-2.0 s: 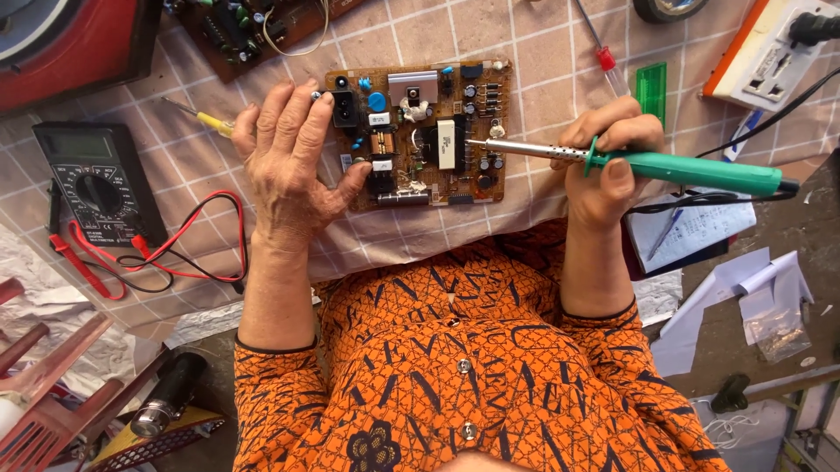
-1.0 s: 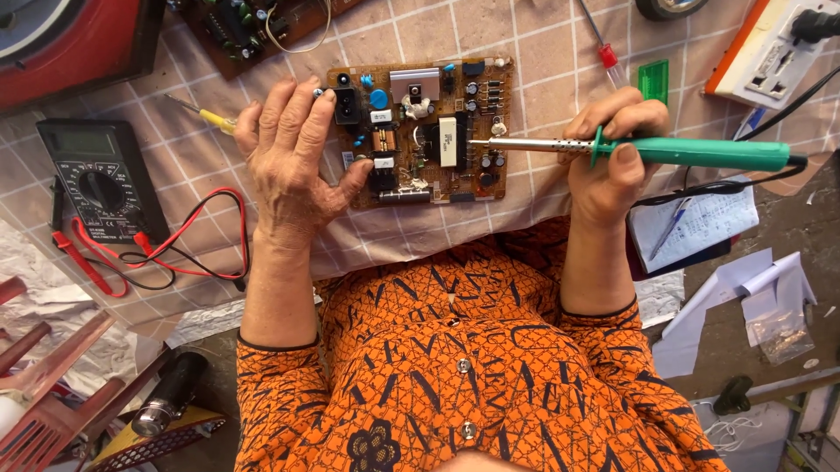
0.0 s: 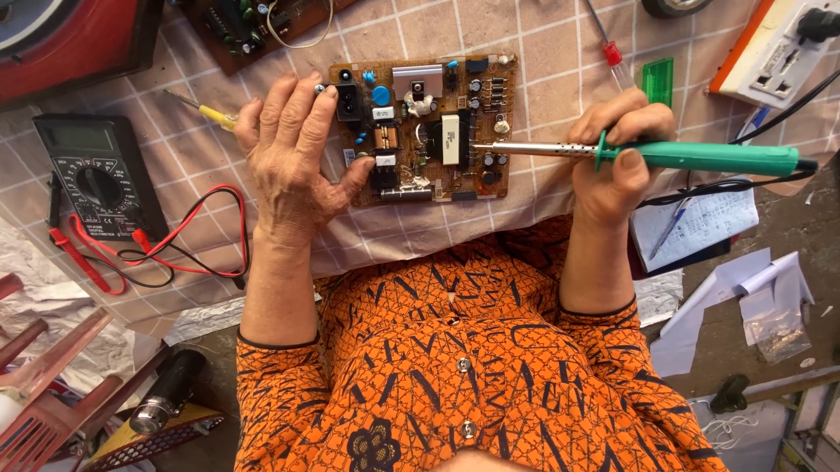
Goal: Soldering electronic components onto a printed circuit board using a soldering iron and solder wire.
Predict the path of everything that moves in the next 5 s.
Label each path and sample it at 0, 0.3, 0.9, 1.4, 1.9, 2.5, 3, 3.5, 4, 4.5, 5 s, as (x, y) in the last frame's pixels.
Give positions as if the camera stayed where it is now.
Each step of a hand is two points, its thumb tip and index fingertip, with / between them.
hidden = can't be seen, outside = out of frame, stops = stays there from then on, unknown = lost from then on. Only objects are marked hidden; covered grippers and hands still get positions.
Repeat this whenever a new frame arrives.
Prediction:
green-handled soldering iron: (643, 155) (638, 162) (632, 160) (640, 162) (631, 152) (606, 160) (577, 177) (538, 221) (528, 200) (572, 145) (599, 92)
left hand: (370, 157)/(332, 94) (372, 155)/(332, 92) (372, 153)/(333, 93) (371, 156)/(333, 92) (370, 158)/(333, 94) (369, 160)/(331, 96) (365, 165)/(329, 102) (370, 167)/(325, 107) (370, 170)/(327, 116) (371, 172)/(326, 113) (315, 142)/(299, 124)
right hand: (627, 150)/(618, 142) (617, 160)/(606, 152) (608, 164)/(596, 154) (628, 163)/(618, 153) (624, 151)/(616, 137) (606, 166)/(606, 145) (565, 185)/(567, 162) (502, 212)/(519, 198) (486, 184)/(500, 172) (515, 142)/(533, 116) (593, 71)/(585, 67)

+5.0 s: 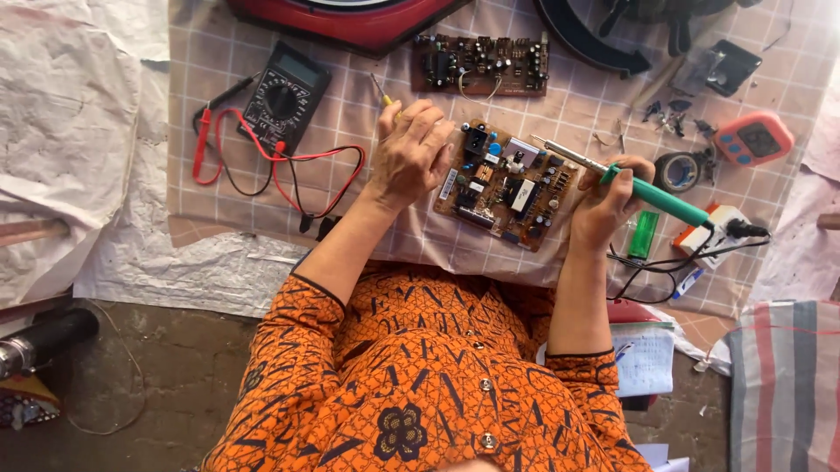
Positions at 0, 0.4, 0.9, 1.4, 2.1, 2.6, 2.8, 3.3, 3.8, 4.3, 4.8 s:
green-handled soldering iron: (629, 185) (626, 180) (625, 183) (629, 198) (665, 183) (670, 185) (672, 185) (670, 176) stops
left hand: (448, 140)/(450, 124) (446, 138)/(447, 118) (443, 113)/(439, 68) (439, 105)/(432, 60) (448, 93)/(440, 62) (450, 95)/(446, 63) (449, 98)/(448, 64) (448, 96)/(449, 62) (454, 86)/(445, 63) (501, 153)/(497, 114) (506, 141)/(501, 115)
right hand: (630, 171)/(624, 170) (630, 166)/(622, 163) (619, 170)/(617, 169) (634, 186)/(628, 182) (665, 172)/(655, 175) (673, 174)/(661, 175) (669, 171)/(656, 175) (665, 165)/(664, 160) (660, 168)/(661, 165) (675, 175)/(664, 171) (665, 169)/(659, 165)

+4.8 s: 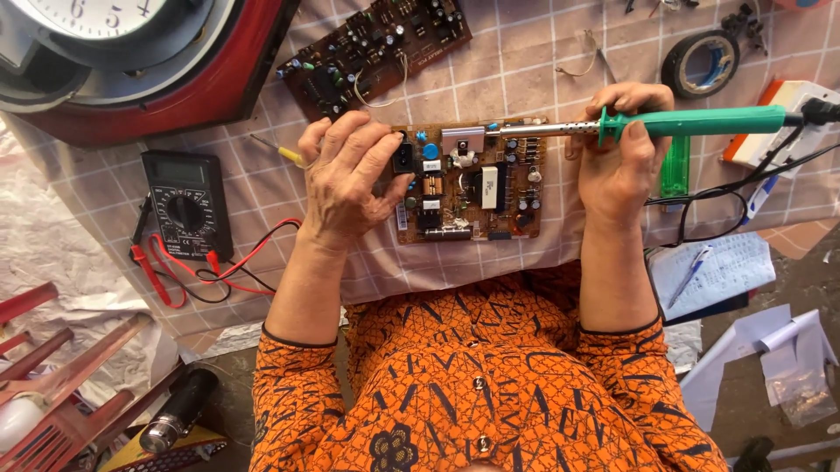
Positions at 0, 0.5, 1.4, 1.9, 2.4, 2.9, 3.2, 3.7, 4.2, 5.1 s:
green-handled soldering iron: (640, 125) (640, 118) (643, 135) (634, 142) (610, 154) (605, 156) (605, 163) (597, 155) (603, 152) (611, 155)
right hand: (630, 122)/(626, 110) (623, 114)/(627, 98) (640, 121)/(633, 116) (622, 133)/(624, 125) (599, 151)/(600, 136) (591, 155)/(594, 143) (592, 160)/(596, 149) (583, 154)/(583, 142) (582, 148)/(587, 142) (599, 152)/(599, 142)

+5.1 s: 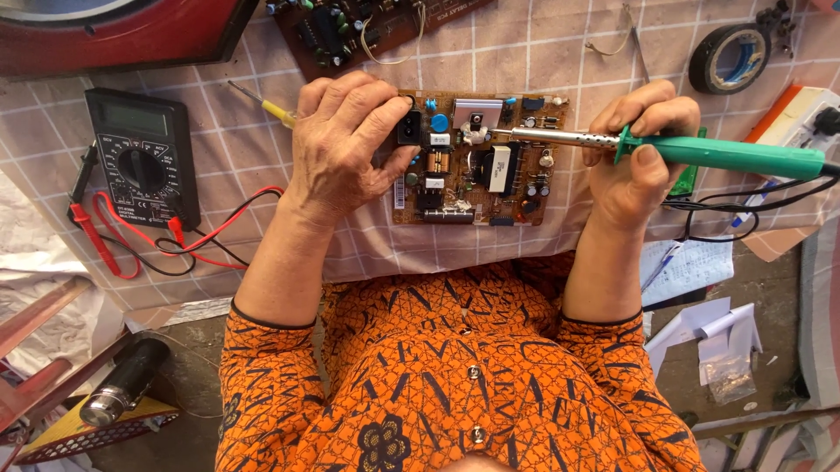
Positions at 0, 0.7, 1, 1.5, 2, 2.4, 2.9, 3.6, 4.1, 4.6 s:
green-handled soldering iron: (656, 148) (664, 147) (703, 157) (726, 160) (720, 169) (715, 171) (750, 173) (770, 151) (742, 185) (762, 185)
left hand: (418, 144)/(405, 100) (421, 135)/(408, 99) (423, 137)/(410, 97) (427, 139)/(411, 98) (427, 138)/(412, 100) (427, 139)/(411, 98) (424, 142)/(410, 100) (434, 140)/(419, 103) stops
right hand: (647, 144)/(641, 132) (647, 142)/(645, 132) (695, 146)/(692, 141) (722, 146)/(715, 138) (710, 151)/(707, 145) (704, 151)/(702, 148) (748, 160)/(735, 155) (756, 149)/(763, 101) (708, 197)/(716, 137) (734, 182)/(735, 154)

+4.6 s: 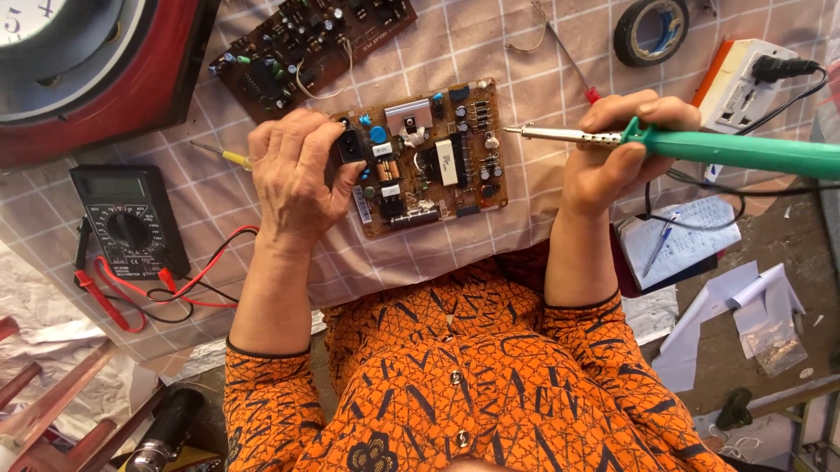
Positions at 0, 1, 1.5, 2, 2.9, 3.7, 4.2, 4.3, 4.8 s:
green-handled soldering iron: (669, 143) (587, 196) (640, 165) (594, 174) (616, 154) (559, 149) (560, 156) (550, 169) (535, 197)
left hand: (360, 160)/(341, 127) (364, 171)/(337, 132) (383, 148)/(355, 120) (379, 162)/(359, 128) (299, 92)/(290, 67) (382, 136)/(358, 113) (387, 140)/(360, 113) stops
right hand: (638, 145)/(643, 118) (532, 199)/(547, 160) (593, 160)/(600, 129) (551, 166)/(567, 134) (580, 151)/(590, 124) (533, 156)/(545, 130) (532, 159)/(543, 136) (523, 167)/(534, 147) (506, 189)/(516, 175)

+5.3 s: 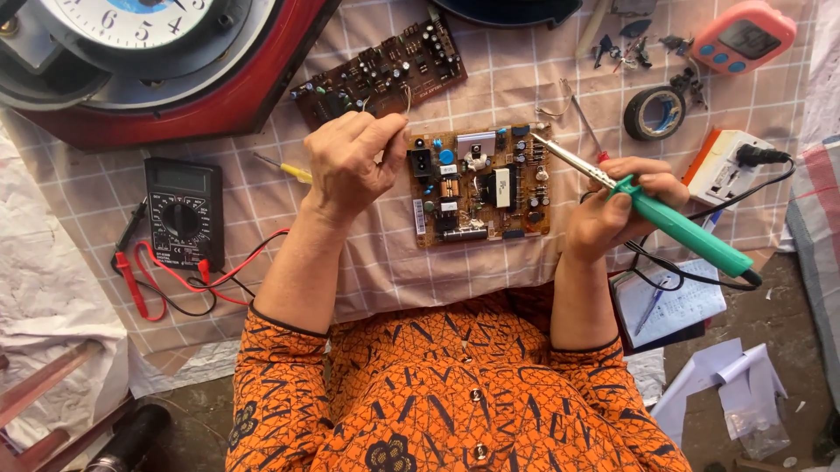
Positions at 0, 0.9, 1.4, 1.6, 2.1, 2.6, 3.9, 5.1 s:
green-handled soldering iron: (643, 205) (638, 214) (663, 214) (669, 217) (645, 206) (636, 215) (402, 338) (345, 217)
light brown power supply circuit board: (479, 185) (479, 185) (481, 176) (481, 166) stops
left hand: (404, 127)/(404, 127) (429, 166)/(409, 137) (441, 155)/(410, 139) (438, 148)/(407, 136) (436, 153)/(408, 137) (436, 153)/(406, 135) (424, 291)/(413, 272) (395, 183)/(378, 173)
right hand: (625, 198)/(640, 189) (619, 210)/(636, 197) (647, 203)/(663, 197) (654, 205)/(667, 201) (626, 207)/(641, 189) (615, 209)/(633, 193) (446, 377)/(432, 363) (605, 194)/(594, 203)

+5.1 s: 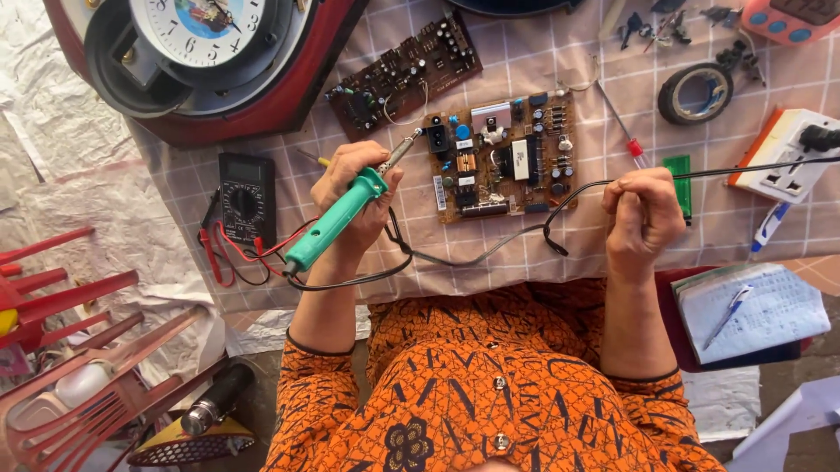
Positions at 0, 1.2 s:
green-handled soldering iron: (356, 198) (373, 242)
left hand: (401, 167)/(386, 159) (421, 212)/(399, 215)
right hand: (631, 181)/(619, 191) (612, 184)/(602, 193)

